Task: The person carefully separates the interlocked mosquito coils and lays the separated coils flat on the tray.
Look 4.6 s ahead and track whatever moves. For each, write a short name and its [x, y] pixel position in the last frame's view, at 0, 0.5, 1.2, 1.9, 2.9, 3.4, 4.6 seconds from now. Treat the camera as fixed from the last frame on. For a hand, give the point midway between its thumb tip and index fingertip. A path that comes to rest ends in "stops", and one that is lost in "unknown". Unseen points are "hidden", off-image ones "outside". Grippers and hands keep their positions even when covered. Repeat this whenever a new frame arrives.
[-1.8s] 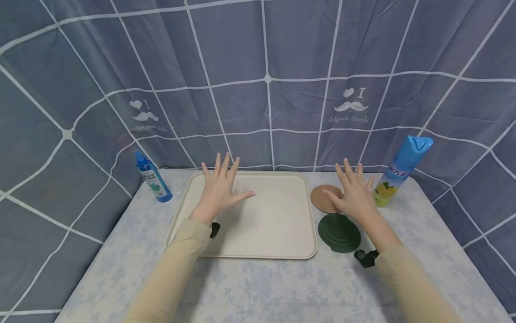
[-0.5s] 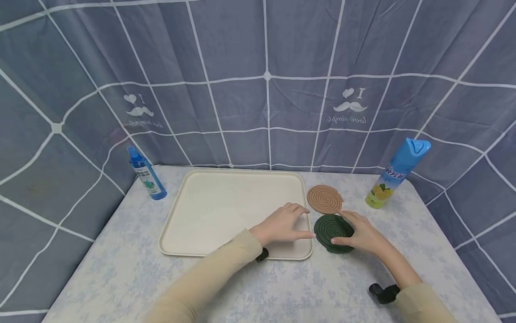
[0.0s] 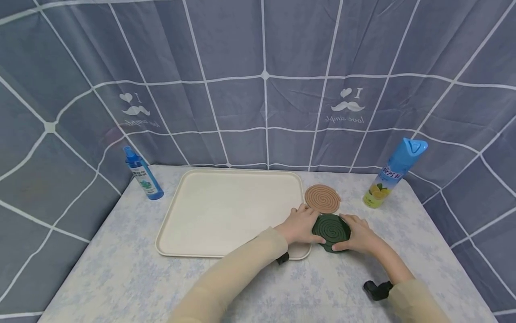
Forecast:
green mosquito coil: [331, 231] [332, 231] [336, 231] [299, 216] [268, 214] [261, 212] [263, 221]
green mosquito coil: [331, 231] [333, 231] [337, 231] [300, 216] [269, 214] [262, 212] [265, 221]
left hand: [321, 228] [320, 230] [322, 230] [295, 204] [266, 212] [257, 207] [263, 215]
right hand: [334, 232] [333, 229] [341, 222] [305, 212] [286, 205] [279, 212] [277, 216]

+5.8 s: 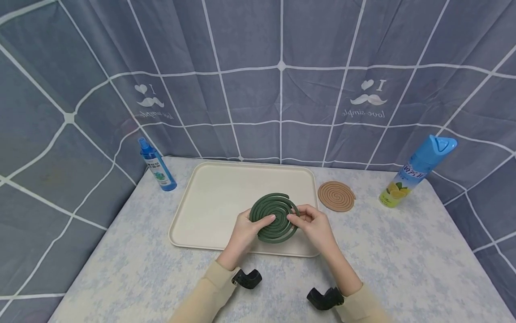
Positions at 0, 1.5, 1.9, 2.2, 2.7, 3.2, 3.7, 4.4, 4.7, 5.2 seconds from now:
green mosquito coil: [273, 218] [276, 224] [276, 235] [276, 233] [274, 224] [276, 230] [276, 227] [275, 223] stops
green mosquito coil: [276, 217] [278, 222] [279, 232] [280, 231] [277, 221] [278, 228] [278, 225] [278, 222] stops
left hand: [272, 213] [275, 218] [272, 216] [271, 214] [264, 204] [267, 213] [263, 210] [262, 206] stops
right hand: [286, 216] [284, 216] [281, 226] [281, 226] [287, 224] stops

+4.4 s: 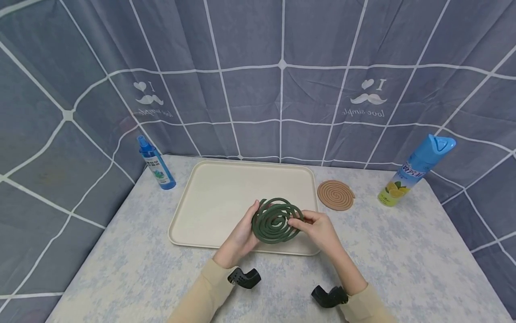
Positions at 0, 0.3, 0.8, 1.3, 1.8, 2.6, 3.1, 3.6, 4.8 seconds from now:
green mosquito coil: [275, 222] [274, 220] [273, 220] [275, 226] [267, 221] [245, 219] stops
green mosquito coil: [278, 220] [277, 218] [276, 219] [277, 225] [283, 223] [295, 221] [294, 221] [294, 221] [294, 226]
left hand: [262, 204] [261, 202] [259, 203] [264, 208] [254, 205] [235, 210] [233, 211] [233, 209] [325, 198]
right hand: [287, 223] [285, 222] [285, 222] [286, 226] [289, 224] [299, 217] [304, 218] [304, 218] [337, 191]

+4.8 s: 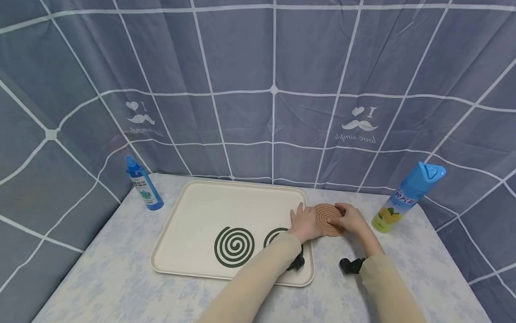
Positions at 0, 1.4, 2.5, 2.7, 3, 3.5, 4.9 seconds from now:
tan mosquito coil: [328, 220] [309, 216] [278, 227] [278, 231] [281, 244] [275, 238] [269, 240]
tan mosquito coil: [329, 220] [310, 216] [280, 227] [280, 231] [283, 243] [277, 238] [272, 239]
left hand: [318, 220] [305, 211] [277, 222] [278, 226] [285, 237] [274, 228] [266, 229]
right hand: [330, 213] [317, 206] [295, 231] [295, 232] [294, 231] [290, 235] [283, 239]

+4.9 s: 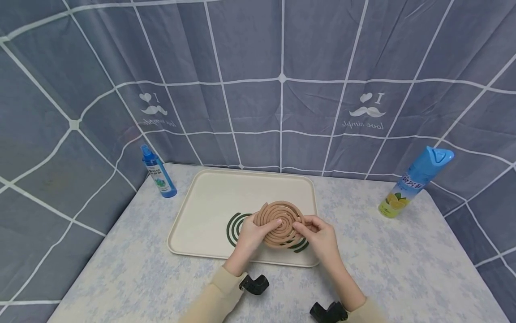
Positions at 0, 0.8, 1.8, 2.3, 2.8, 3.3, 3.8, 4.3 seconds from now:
tan mosquito coil: [279, 224] [283, 238] [283, 233] [282, 232] [281, 229] [279, 244] [280, 238] [280, 238]
tan mosquito coil: [281, 223] [285, 236] [285, 231] [284, 230] [283, 228] [282, 242] [284, 236] [284, 236]
left hand: [276, 214] [284, 229] [280, 224] [278, 220] [277, 216] [281, 226] [279, 219] [279, 221]
right hand: [292, 224] [289, 226] [289, 223] [287, 221] [289, 224] [284, 239] [288, 232] [291, 232]

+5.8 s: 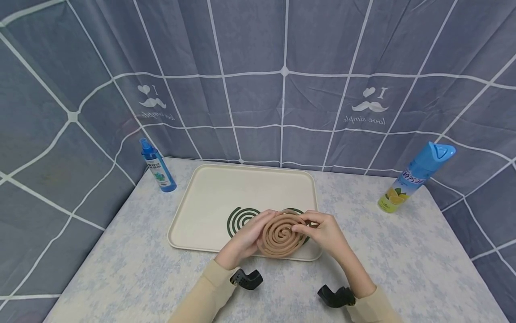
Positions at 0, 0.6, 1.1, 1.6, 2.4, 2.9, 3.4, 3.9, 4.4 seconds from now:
tan mosquito coil: [281, 234] [282, 232] [281, 231] [282, 234] [278, 225] [270, 210] [264, 204] [253, 189] [250, 189]
tan mosquito coil: [285, 232] [285, 231] [285, 229] [285, 233] [288, 232] [294, 216] [297, 202] [296, 189] [294, 191]
left hand: [278, 215] [274, 214] [270, 212] [273, 215] [263, 206] [253, 204] [246, 199] [235, 185] [234, 181]
right hand: [289, 226] [291, 225] [291, 225] [290, 226] [295, 225] [303, 209] [305, 200] [306, 189] [301, 189]

